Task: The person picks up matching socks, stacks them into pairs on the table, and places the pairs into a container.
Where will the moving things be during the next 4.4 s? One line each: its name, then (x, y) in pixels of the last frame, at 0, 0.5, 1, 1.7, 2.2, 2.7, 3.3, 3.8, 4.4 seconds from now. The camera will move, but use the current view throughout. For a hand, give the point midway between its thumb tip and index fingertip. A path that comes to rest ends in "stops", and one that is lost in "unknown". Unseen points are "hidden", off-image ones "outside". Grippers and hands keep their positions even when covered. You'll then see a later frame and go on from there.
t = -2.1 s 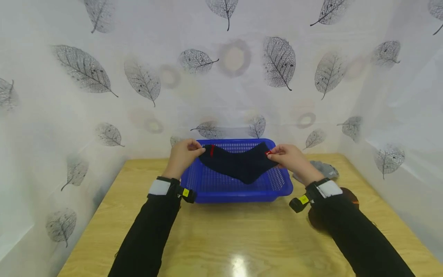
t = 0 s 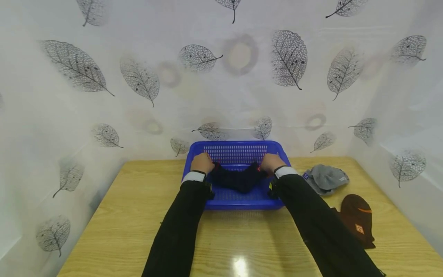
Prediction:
brown sock with orange stripe: (336, 233) (336, 233) (336, 233) (336, 233) (336, 233) (336, 233) (342, 231) (339, 236) (280, 241)
left hand: (210, 165) (211, 171) (216, 168) (219, 175) (208, 169) (226, 189) (230, 207) (235, 216) (252, 231)
right hand: (263, 171) (265, 173) (257, 173) (257, 177) (277, 165) (314, 183) (339, 214) (328, 214) (278, 216)

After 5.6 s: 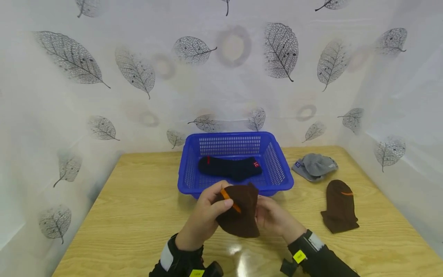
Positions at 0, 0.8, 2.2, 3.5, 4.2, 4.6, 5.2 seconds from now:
brown sock with orange stripe: (239, 212) (241, 220) (240, 232) (242, 243) stops
brown sock with orange stripe: (341, 206) (341, 206) (341, 206) (341, 204) (341, 206) (340, 205) (311, 217)
left hand: (233, 200) (211, 202) (208, 218) (193, 215) (195, 218) (195, 219) (198, 221)
right hand: (250, 201) (283, 196) (269, 220) (325, 215) (332, 219) (332, 218) (319, 204)

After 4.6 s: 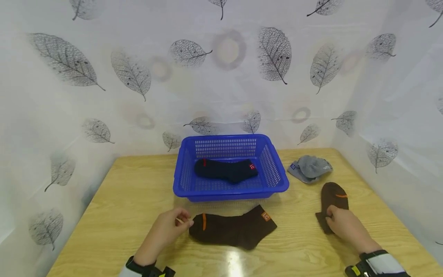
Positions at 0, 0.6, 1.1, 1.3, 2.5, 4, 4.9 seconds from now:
brown sock with orange stripe: (334, 202) (303, 211) (288, 211) (262, 213) (244, 216) (230, 214) (235, 205)
left hand: (191, 222) (194, 224) (214, 225) (233, 223) (231, 225) (219, 192) (198, 185)
right hand: (327, 218) (314, 204) (300, 195) (278, 197) (253, 200) (250, 202) (267, 207)

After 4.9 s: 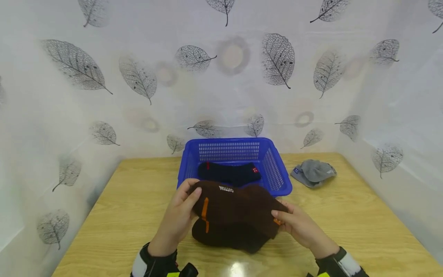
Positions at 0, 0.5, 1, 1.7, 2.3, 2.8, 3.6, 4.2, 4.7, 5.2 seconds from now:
brown sock with orange stripe: (239, 206) (243, 214) (244, 206) (242, 215) (247, 216) (241, 221) (237, 230) stops
left hand: (202, 187) (200, 193) (200, 201) (204, 207) (203, 200) (199, 214) (198, 229) (198, 230) (198, 231) (197, 222)
right hand: (271, 210) (282, 200) (292, 200) (287, 200) (283, 197) (276, 216) (272, 228) (272, 226) (271, 227) (271, 223)

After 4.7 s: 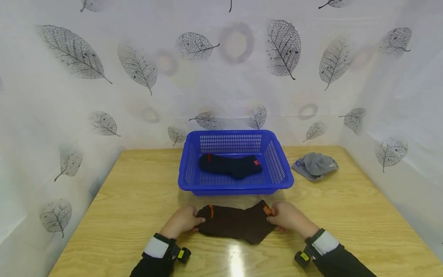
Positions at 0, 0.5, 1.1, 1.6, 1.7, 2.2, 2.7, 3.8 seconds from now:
brown sock with orange stripe: (236, 226) (236, 226) (236, 226) (235, 227) (235, 227) (236, 224) (237, 214) (237, 175)
brown sock with orange stripe: (237, 222) (238, 223) (237, 222) (237, 223) (237, 222) (237, 219) (238, 209) (238, 171)
left hand: (199, 222) (198, 214) (197, 220) (198, 218) (197, 217) (194, 213) (194, 199) (194, 160)
right hand: (271, 220) (272, 216) (272, 219) (272, 219) (273, 219) (274, 215) (280, 206) (276, 164)

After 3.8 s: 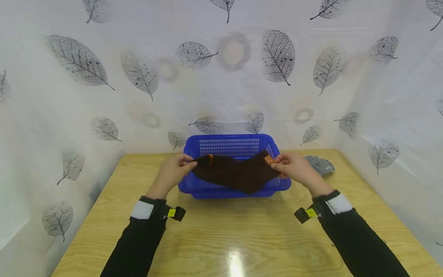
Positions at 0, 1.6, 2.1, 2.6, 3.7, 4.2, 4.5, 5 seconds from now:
left hand: (194, 163) (200, 157) (206, 157) (210, 164) (213, 154) (224, 168) (224, 189) (219, 204)

